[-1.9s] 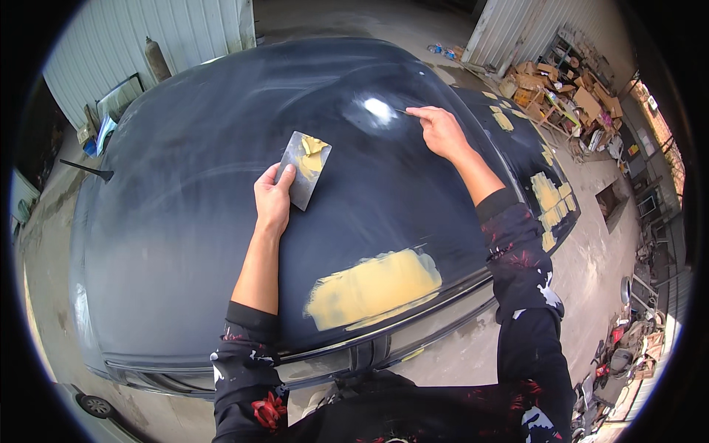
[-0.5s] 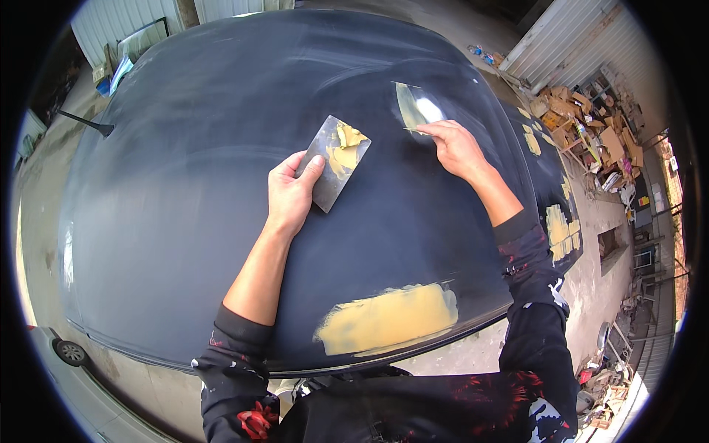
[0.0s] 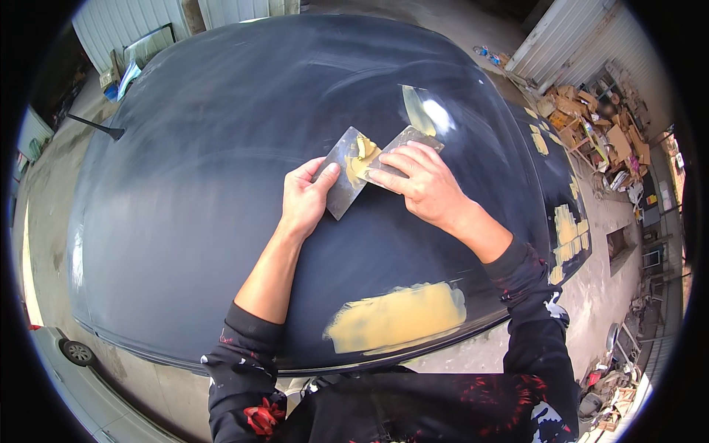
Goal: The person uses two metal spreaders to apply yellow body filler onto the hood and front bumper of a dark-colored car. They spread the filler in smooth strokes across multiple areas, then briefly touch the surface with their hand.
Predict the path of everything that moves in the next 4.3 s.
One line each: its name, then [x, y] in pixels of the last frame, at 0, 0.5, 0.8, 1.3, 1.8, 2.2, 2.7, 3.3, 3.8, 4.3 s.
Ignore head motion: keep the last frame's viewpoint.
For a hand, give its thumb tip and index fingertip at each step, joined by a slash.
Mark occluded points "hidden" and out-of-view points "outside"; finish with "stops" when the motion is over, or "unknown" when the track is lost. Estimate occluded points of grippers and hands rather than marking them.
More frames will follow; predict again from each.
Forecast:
metal spreader with a lump of yellow filler: [347, 171] [330, 161] [328, 160] [327, 160] [328, 164] [324, 163] [328, 164] stops
metal spreader with a yellow-coated edge: [405, 155] [410, 88] [406, 91] [429, 142] [425, 93] [447, 143] [439, 93] [460, 127] [398, 89] [430, 153]
left hand: [334, 161]/[340, 157] [312, 157]/[316, 151] [311, 157]/[317, 150] [312, 155]/[315, 150] [311, 159]/[315, 154] [309, 158]/[313, 152] [311, 160]/[315, 154] [313, 158]/[317, 152] stops
right hand: [401, 179]/[374, 173] [425, 91]/[408, 84] [425, 97]/[404, 91] [449, 144]/[429, 138] [440, 101]/[419, 93] [462, 145]/[441, 140] [451, 96]/[435, 90] [471, 130]/[457, 124] [410, 95]/[398, 90] [449, 156]/[429, 147]

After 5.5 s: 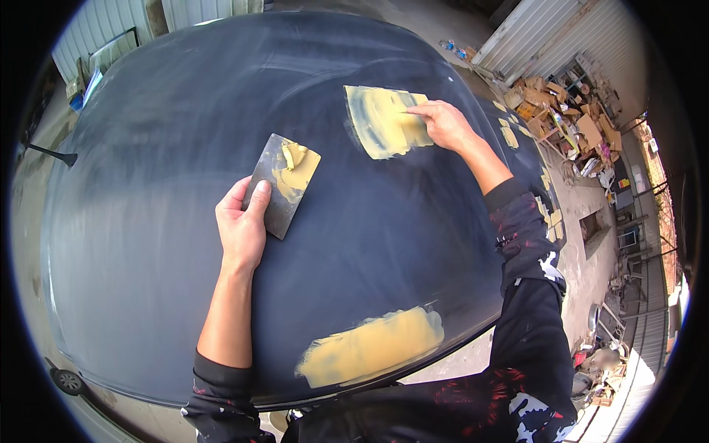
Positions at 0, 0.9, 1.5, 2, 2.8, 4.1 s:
metal spreader with a yellow-coated edge: [417, 112] [437, 137] [422, 97] [446, 141] [409, 120] [419, 168]
right hand: [429, 118]/[409, 112] [451, 141]/[431, 130] [438, 102]/[418, 96] [460, 139]/[446, 135] [418, 125]/[405, 116] [439, 177]/[413, 164]

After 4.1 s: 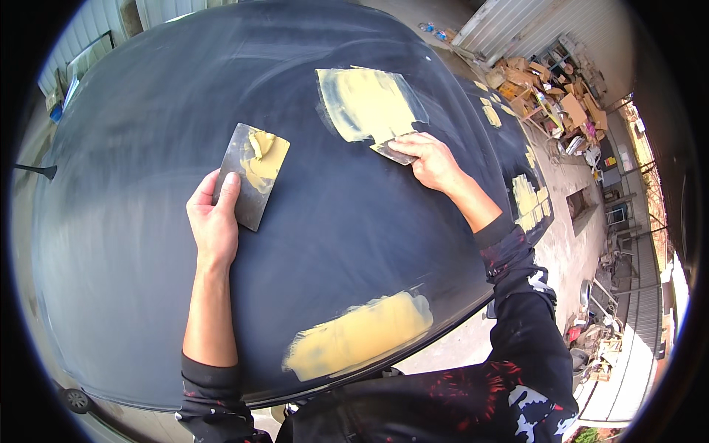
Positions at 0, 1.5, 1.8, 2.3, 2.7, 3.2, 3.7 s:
metal spreader with a lump of yellow filler: [253, 175] [249, 167] [240, 157] [213, 168] [435, 414] [410, 394] [472, 403]
metal spreader with a yellow-coated edge: [398, 148] [504, 209] [515, 322] [502, 412] [492, 410] [425, 391] [460, 416]
left hand: [231, 172]/[237, 165] [231, 163]/[238, 155] [223, 153]/[229, 147] [188, 186]/[196, 166] [427, 414]/[431, 405] [406, 397]/[406, 391] [469, 401]/[471, 399]
right hand: [419, 156]/[391, 145] [501, 215]/[498, 202] [519, 327]/[521, 313] [505, 415]/[509, 407] [495, 417]/[500, 404] [427, 394]/[423, 388] [466, 411]/[465, 402]

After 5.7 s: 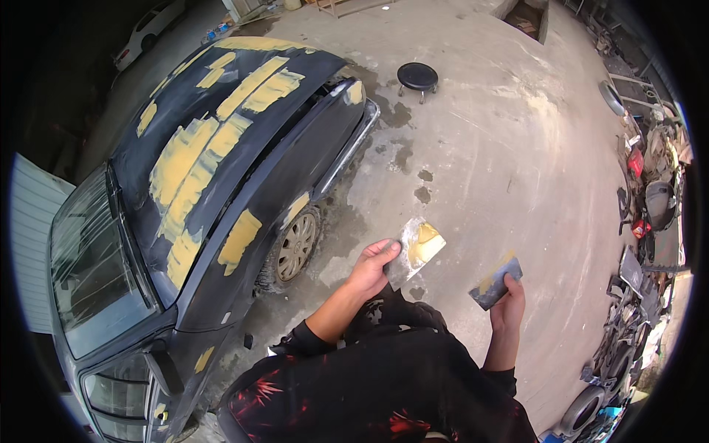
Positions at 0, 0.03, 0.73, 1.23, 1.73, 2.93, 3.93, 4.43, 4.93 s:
metal spreader with a lump of yellow filler: [414, 250] [417, 234] [388, 84] [332, 111] [379, 177] stops
metal spreader with a yellow-coated edge: [496, 284] [501, 273] [415, 60] [374, 72] [346, 98] [346, 95] [355, 93] [353, 96] [359, 91]
left hand: [393, 251]/[402, 250] [398, 229]/[408, 229] [382, 89]/[380, 87] [330, 115]/[330, 115] [375, 180]/[376, 182] stops
right hand: [506, 281]/[504, 268] [515, 265]/[512, 252] [414, 73]/[400, 62] [379, 83]/[361, 75] [352, 106]/[337, 103] [351, 105]/[334, 103] [361, 100]/[344, 99] [359, 104]/[344, 104] [366, 98]/[349, 97]

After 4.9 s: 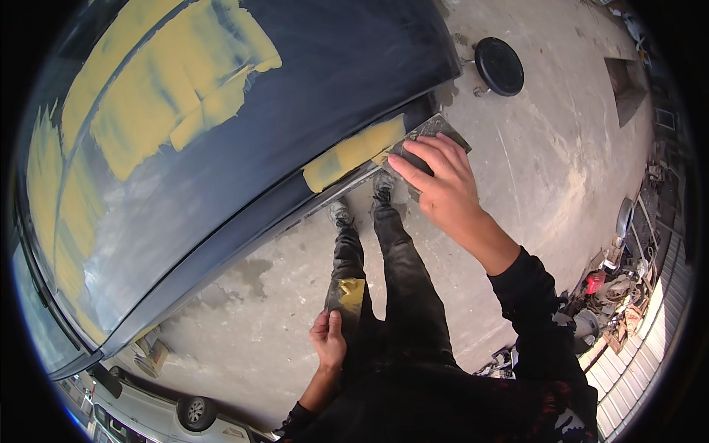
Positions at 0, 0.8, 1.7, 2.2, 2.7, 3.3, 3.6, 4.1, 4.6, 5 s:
metal spreader with a lump of yellow filler: [346, 303] [346, 303] [341, 304] [343, 303] [344, 302] [345, 299] [342, 300] [351, 283] [509, 136] [574, 37]
metal spreader with a yellow-coated edge: [423, 148] [412, 134] [435, 144] [430, 142] [438, 140] [442, 142] [429, 107] [480, 222] [556, 194] [598, 113]
left hand: [334, 311]/[340, 306] [334, 310]/[340, 304] [330, 312]/[337, 306] [331, 311]/[338, 308] [332, 310]/[339, 307] [332, 306]/[340, 303] [331, 308]/[337, 304] [338, 295]/[344, 284] [500, 138]/[492, 128] [572, 38]/[565, 36]
right hand: [424, 174]/[391, 155] [407, 164]/[374, 146] [439, 167]/[406, 150] [425, 167]/[397, 149] [439, 163]/[410, 144] [441, 161]/[412, 145] [453, 132]/[424, 106] [486, 234]/[476, 217] [556, 202]/[556, 188] [600, 114]/[596, 103]

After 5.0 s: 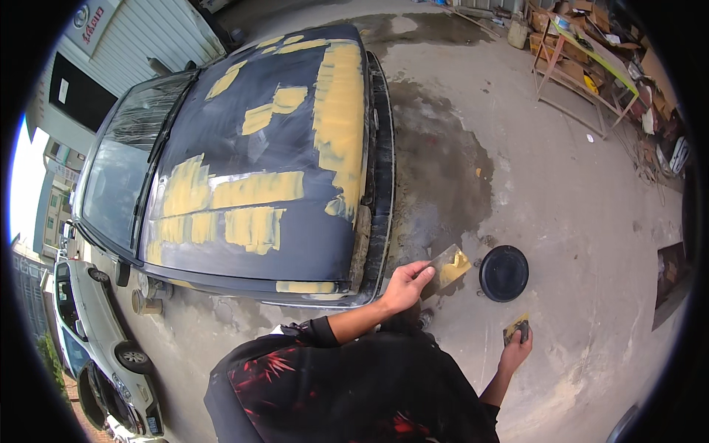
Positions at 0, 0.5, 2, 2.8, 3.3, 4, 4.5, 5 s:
metal spreader with a lump of yellow filler: [445, 269] [454, 132] [401, 111] [510, 160] [507, 152] [527, 138] [503, 111] [452, 29]
metal spreader with a yellow-coated edge: [516, 331] [530, 176] [426, 127] [498, 179] [494, 171] [521, 156] [502, 126] [453, 40]
left hand: [432, 271]/[438, 268] [443, 134]/[447, 135] [402, 118]/[404, 117] [368, 169]/[366, 150] [370, 158]/[369, 138] [365, 141]/[363, 123] [398, 236]/[379, 244] [402, 73]/[407, 84]
right hand: [517, 332]/[521, 322] [530, 173]/[531, 169] [424, 121]/[417, 130] [507, 175]/[500, 175] [504, 171]/[496, 169] [527, 154]/[520, 155] [506, 123]/[499, 124] [457, 37]/[451, 39]

